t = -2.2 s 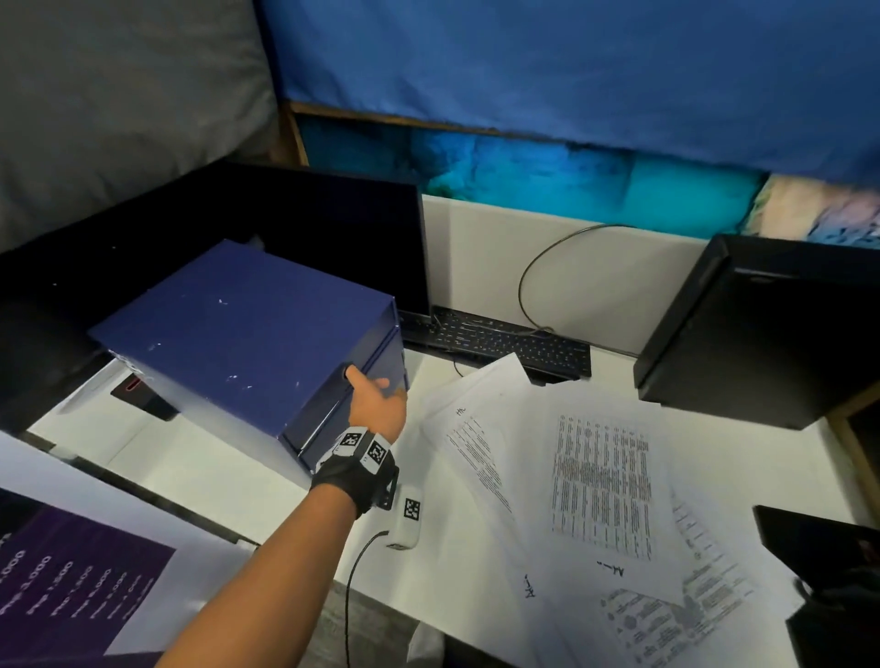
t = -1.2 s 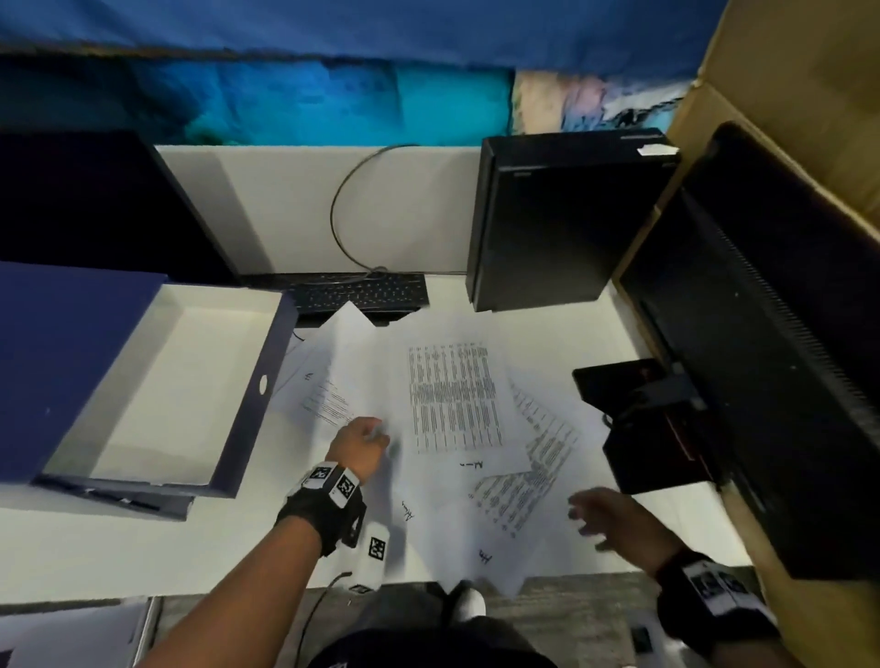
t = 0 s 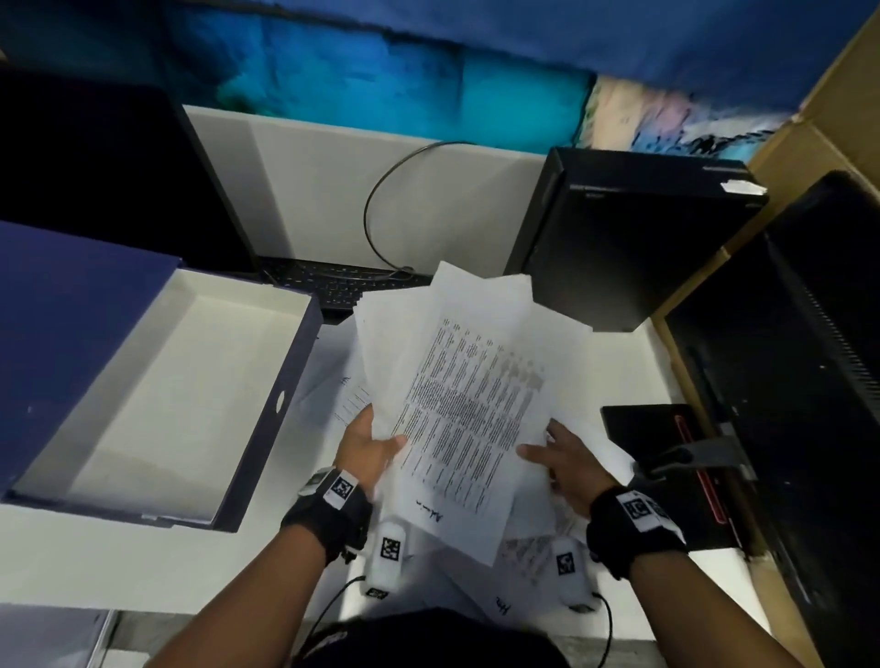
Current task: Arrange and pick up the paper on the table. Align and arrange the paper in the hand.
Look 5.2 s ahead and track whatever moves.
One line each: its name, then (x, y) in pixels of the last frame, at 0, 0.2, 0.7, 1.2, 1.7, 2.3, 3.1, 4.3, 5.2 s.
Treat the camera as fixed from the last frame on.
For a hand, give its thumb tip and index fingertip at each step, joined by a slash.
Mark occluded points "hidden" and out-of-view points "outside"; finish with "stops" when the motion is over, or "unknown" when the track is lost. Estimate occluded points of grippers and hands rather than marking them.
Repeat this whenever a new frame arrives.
stack of printed white paper sheets: (461, 410) (463, 421) (525, 454) (506, 444) (493, 447) (500, 448) (473, 390) (422, 457) (467, 396)
left hand: (402, 442)/(399, 407) (405, 460)/(408, 427) (355, 423)/(283, 450) (385, 425)/(326, 401) (389, 436)/(363, 415) (416, 423)/(415, 415) (424, 383)/(421, 367) (371, 453)/(368, 435) (418, 399)/(426, 380)
right hand: (510, 451)/(514, 426) (507, 456)/(507, 450) (603, 506)/(606, 502) (580, 493)/(579, 491) (566, 494)/(563, 478) (559, 496)/(558, 480) (551, 431)/(534, 413) (510, 463)/(517, 446) (534, 419)/(526, 386)

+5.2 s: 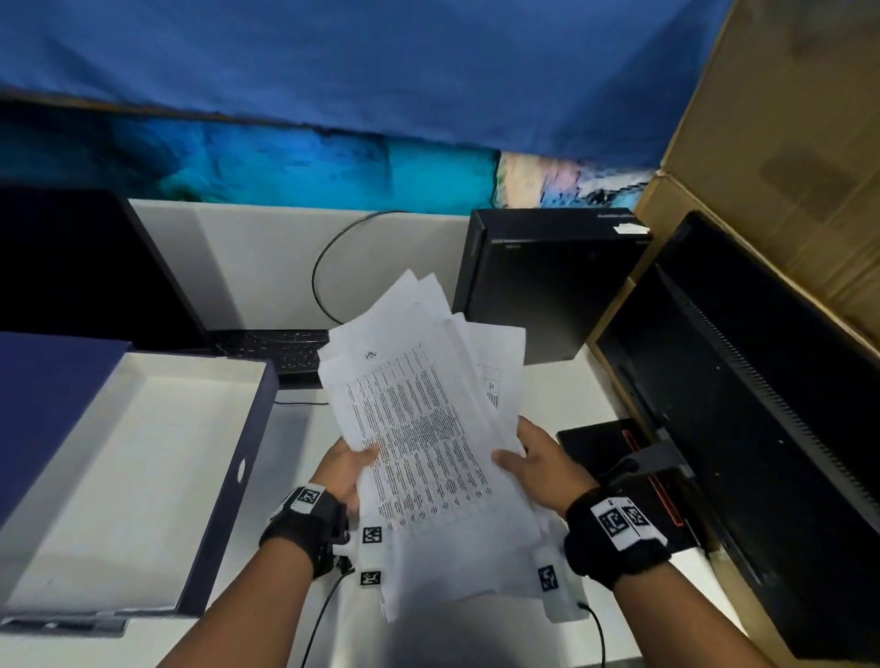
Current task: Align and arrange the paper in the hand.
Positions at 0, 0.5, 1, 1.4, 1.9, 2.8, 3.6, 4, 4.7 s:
stack of printed white paper sheets: (426, 438) (436, 381) (460, 408) (468, 399) (459, 400) (461, 414) (460, 415) (461, 407) (458, 406)
left hand: (381, 450)/(387, 430) (397, 400)/(388, 373) (400, 422)/(393, 374) (414, 407)/(402, 357) (417, 387)/(395, 355) (387, 336)/(390, 330) (392, 421)/(393, 368) (403, 418)/(401, 361) (420, 382)/(395, 344)
right hand: (490, 450)/(478, 420) (515, 422)/(511, 405) (524, 439)/(526, 402) (523, 428)/(542, 392) (510, 416)/(527, 384) (557, 351)/(544, 356) (531, 429)/(545, 381) (521, 429)/(535, 381) (514, 399)/(534, 373)

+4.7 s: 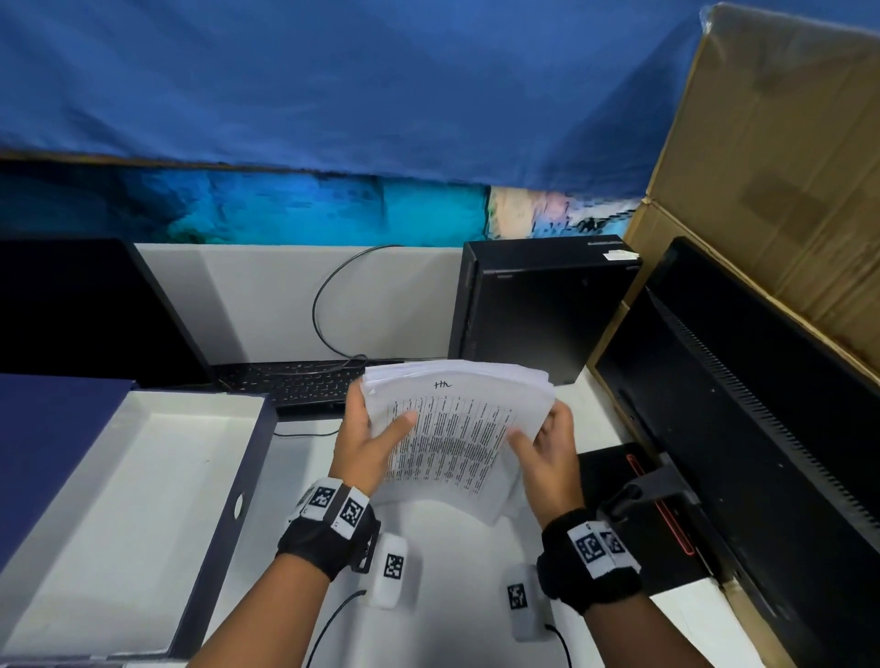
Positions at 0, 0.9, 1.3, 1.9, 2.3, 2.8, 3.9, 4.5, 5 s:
stack of printed white paper sheets: (452, 437) (451, 439) (447, 437) (448, 438) (458, 439) (470, 446) (442, 474) (440, 467) (442, 454)
left hand: (414, 414)/(390, 376) (373, 366)/(384, 367) (398, 406)/(382, 371) (389, 399)/(370, 372) (419, 394)/(414, 377) (362, 420)/(361, 394) (342, 427)/(347, 428) (352, 454)/(352, 439) (404, 399)/(391, 369)
right hand: (509, 428)/(527, 401) (547, 383)/(527, 383) (543, 389)/(519, 372) (513, 414)/(515, 390) (509, 393)/(513, 362) (563, 453)/(561, 421) (541, 450)/(545, 450) (436, 481)/(444, 418) (477, 421)/(472, 424)

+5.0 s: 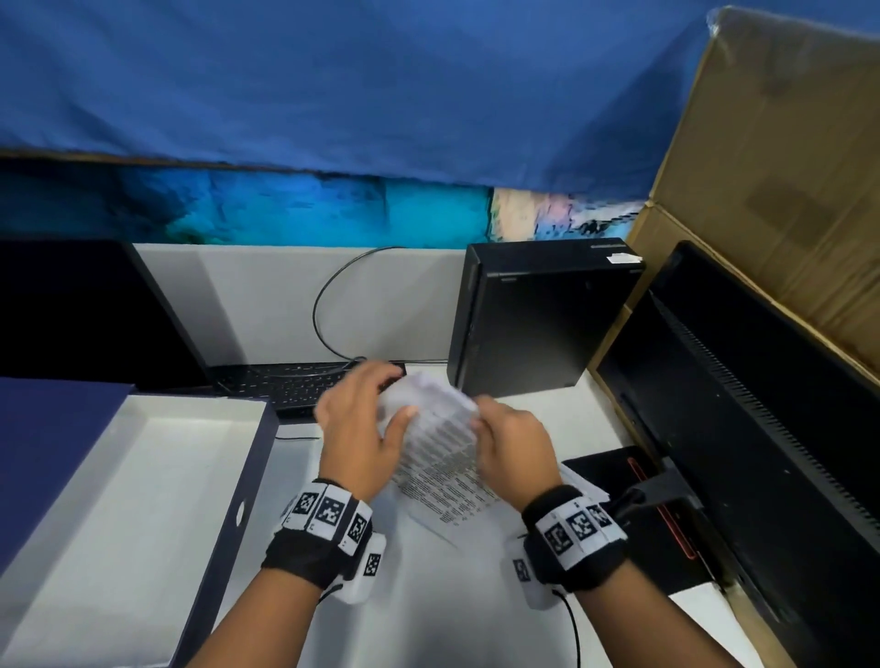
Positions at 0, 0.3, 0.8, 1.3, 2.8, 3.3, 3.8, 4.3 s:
stack of printed white paper sheets: (447, 459) (444, 417) (438, 436) (441, 437) (439, 446) (468, 450) (430, 444) (427, 458)
left hand: (409, 403)/(396, 373) (380, 384)/(363, 361) (378, 414)/(372, 403) (372, 374)/(371, 365) (379, 450)/(378, 424) (367, 443)/(345, 411) (349, 463)/(346, 446) (326, 438)/(333, 439)
right hand: (482, 425)/(477, 428) (516, 398)/(509, 372) (499, 423)/(501, 404) (513, 388)/(521, 382) (430, 426)/(405, 389) (565, 402)/(557, 379) (521, 470)/(520, 456) (524, 433)/(528, 441)

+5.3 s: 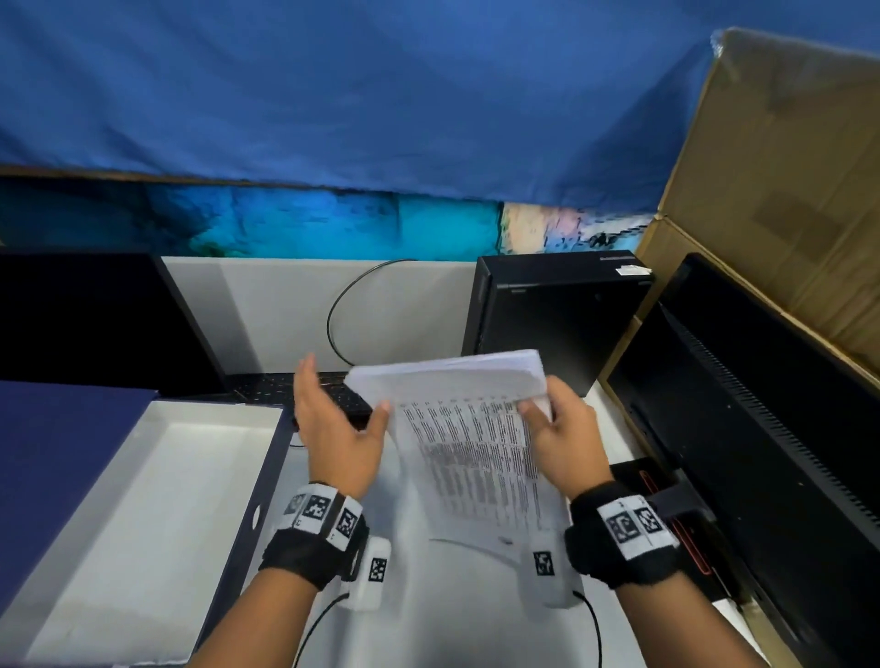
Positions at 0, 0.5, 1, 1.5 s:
stack of printed white paper sheets: (465, 448) (451, 448) (454, 452) (452, 462)
left hand: (381, 402)/(320, 360) (397, 436)/(388, 415) (401, 409)/(377, 387) (385, 389)/(386, 393)
right hand: (526, 403)/(518, 394) (509, 447)/(513, 422) (509, 422)/(527, 403) (518, 403)/(517, 415)

